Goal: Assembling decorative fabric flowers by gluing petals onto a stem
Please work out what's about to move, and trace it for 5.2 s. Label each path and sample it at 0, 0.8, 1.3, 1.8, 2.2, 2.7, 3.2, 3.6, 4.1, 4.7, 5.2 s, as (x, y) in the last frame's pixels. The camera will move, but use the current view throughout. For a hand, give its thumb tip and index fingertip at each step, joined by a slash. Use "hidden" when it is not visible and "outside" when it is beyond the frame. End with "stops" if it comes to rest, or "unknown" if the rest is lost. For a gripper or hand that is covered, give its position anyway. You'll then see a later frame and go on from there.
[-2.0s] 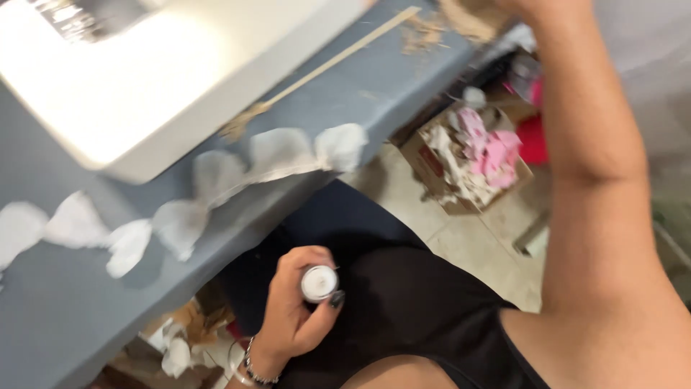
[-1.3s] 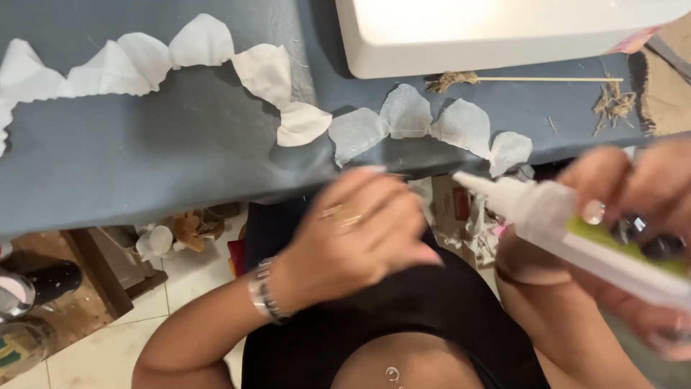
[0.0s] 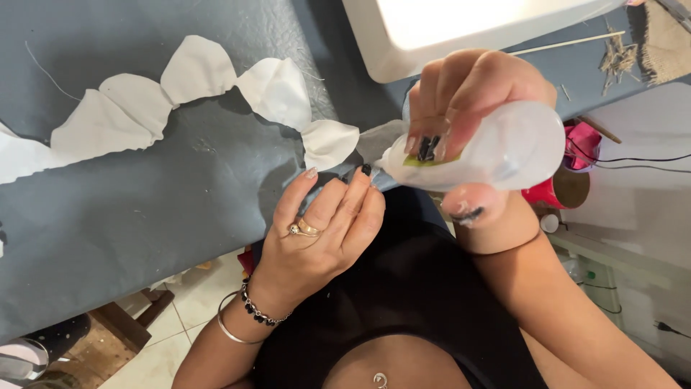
clear glue bottle with green label: (480, 151) (668, 170) (599, 132) (502, 135) (496, 141) (555, 120) (527, 118) (575, 97) (607, 92) (657, 101) (621, 100)
sheer four-petal fabric strip: (384, 138) (384, 138) (384, 138) (384, 138) (384, 138) (384, 138) (384, 138) (384, 138) (384, 138) (459, 119) (435, 114)
left hand: (373, 191)/(371, 196) (373, 186)/(372, 197) (384, 185)/(380, 189) (381, 183)/(377, 186) (382, 189)/(370, 188) (385, 192)/(370, 189) (388, 193)/(371, 185) (387, 192)/(370, 187) (387, 191)/(371, 190) (441, 199)/(409, 192) (484, 176)/(427, 145)
right hand: (454, 200)/(456, 138) outside (626, 191)/(570, 109) (481, 182)/(466, 113) (459, 204)/(450, 126) (549, 178)/(503, 100) (486, 159)/(478, 107) (521, 126)/(520, 82) (589, 110)/(552, 76) outside/(641, 65) (688, 97)/(608, 70)

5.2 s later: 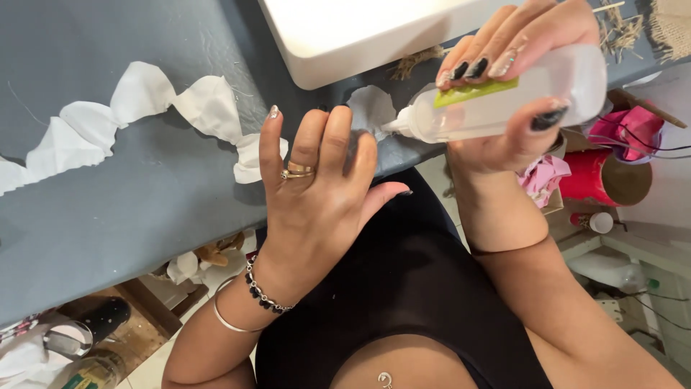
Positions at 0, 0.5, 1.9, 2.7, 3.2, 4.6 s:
clear glue bottle with green label: (507, 99) (547, 60) (422, 115) (588, 93) (525, 116) (458, 97)
left hand: (415, 182)/(354, 152) (414, 194)/(341, 143) (393, 202)/(362, 162) (375, 189)/(362, 158) (386, 186)/(365, 156) (388, 190)/(365, 154)
right hand: (556, 95)/(505, 65) (651, 44)/(564, 22) (447, 174)/(422, 73) (670, 75)/(670, 31) (628, 189)/(561, 18) (461, 147)/(449, 56)

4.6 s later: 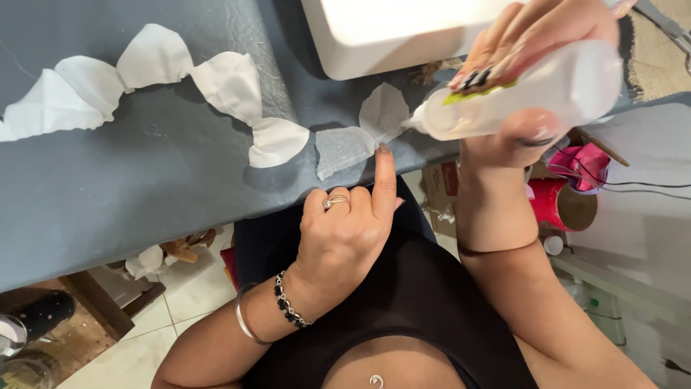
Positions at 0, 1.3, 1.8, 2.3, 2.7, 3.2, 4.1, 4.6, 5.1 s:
clear glue bottle with green label: (524, 95) (548, 84) (570, 81) (597, 76) (625, 72) (617, 64) (572, 75) (625, 62) (603, 94)
left hand: (398, 190)/(385, 152) (396, 202)/(378, 153) (394, 188)/(379, 149) (390, 189)/(407, 175) (438, 159)/(441, 124) (454, 147)/(458, 119) (458, 157)/(454, 119) (454, 151)/(480, 132) (455, 173)/(487, 123)
right hand: (539, 137)/(506, 59) (581, 111)/(553, 39) unknown

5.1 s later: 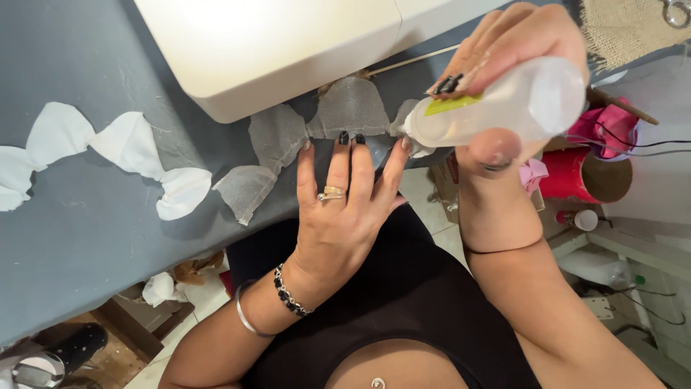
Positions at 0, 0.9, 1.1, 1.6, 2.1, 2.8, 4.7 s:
clear glue bottle with green label: (499, 106) (512, 137) (520, 136) (511, 152) (478, 94) outside hidden
left hand: (400, 190)/(407, 142) (411, 194)/(394, 139) (407, 199)/(395, 139) (407, 198)/(396, 137) (406, 198)/(396, 140) (411, 202)/(396, 145) (215, 262)/(206, 264)
right hand: (500, 168)/(468, 84) (540, 181)/(478, 134) (537, 203)/(481, 136) (520, 204)/(477, 154) (445, 157)/(440, 79) outside (521, 140)/(556, 90)

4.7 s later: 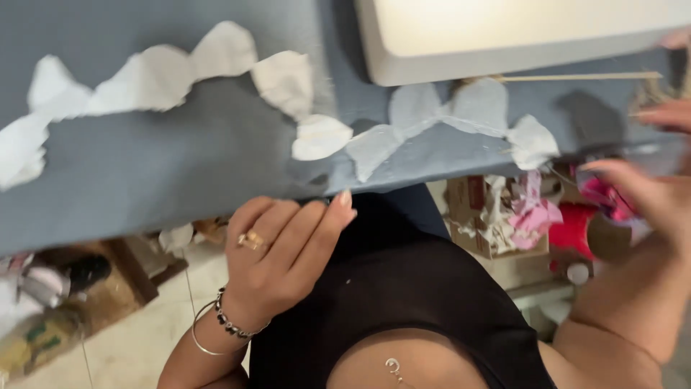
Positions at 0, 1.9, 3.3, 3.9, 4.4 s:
sheer four-petal fabric strip: (448, 113) (448, 113) (431, 129) (431, 131) (428, 141)
long opaque white petal strip: (160, 78) (139, 84) (154, 133) stops
wooden skewer with burlap tuft: (556, 77) (656, 119) (381, 198) (382, 202) (382, 206)
left hand: (351, 203)/(343, 204) (355, 152)/(350, 157) (349, 212)/(346, 202) (354, 209)/(351, 200) (360, 219)/(354, 208)
right hand: (598, 157)/(645, 117) (584, 176)/(575, 178) (425, 231)/(415, 222) stops

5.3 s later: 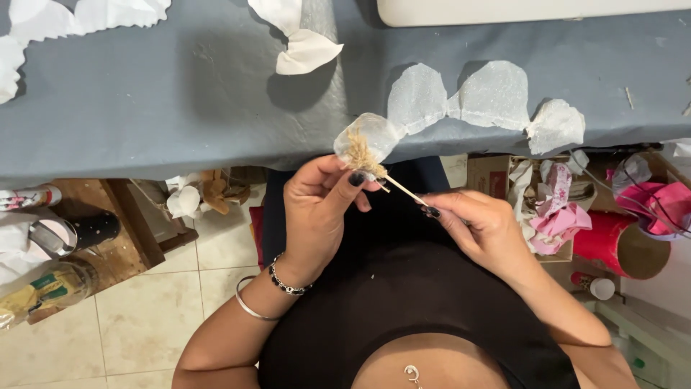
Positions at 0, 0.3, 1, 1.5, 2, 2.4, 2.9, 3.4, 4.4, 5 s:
sheer four-petal fabric strip: (453, 106) (453, 107) (454, 107) (453, 106) (452, 108) (408, 112) (387, 151) (385, 157) (399, 168) (429, 182)
wooden skewer with burlap tuft: (389, 178) (392, 181) (392, 177) (390, 181) (375, 168) (375, 164) (376, 177) (377, 186) (377, 188) (399, 208)
left hand: (358, 174)/(352, 161) (355, 178)/(352, 165) (366, 183)/(361, 174) (366, 181)/(355, 161) (367, 175)/(361, 160) (329, 167)/(342, 155) (342, 178)/(339, 167) (342, 181)/(337, 174) (364, 185)/(351, 175) (384, 206)/(366, 189)
right hand: (439, 208)/(424, 199) (441, 208)/(427, 200) (439, 211)/(425, 203) (440, 211)/(425, 200) (416, 203)/(404, 187) (416, 200)/(405, 187) (421, 206)/(409, 196) (427, 214)/(414, 207) (424, 219)/(410, 210) (430, 205)/(429, 192)

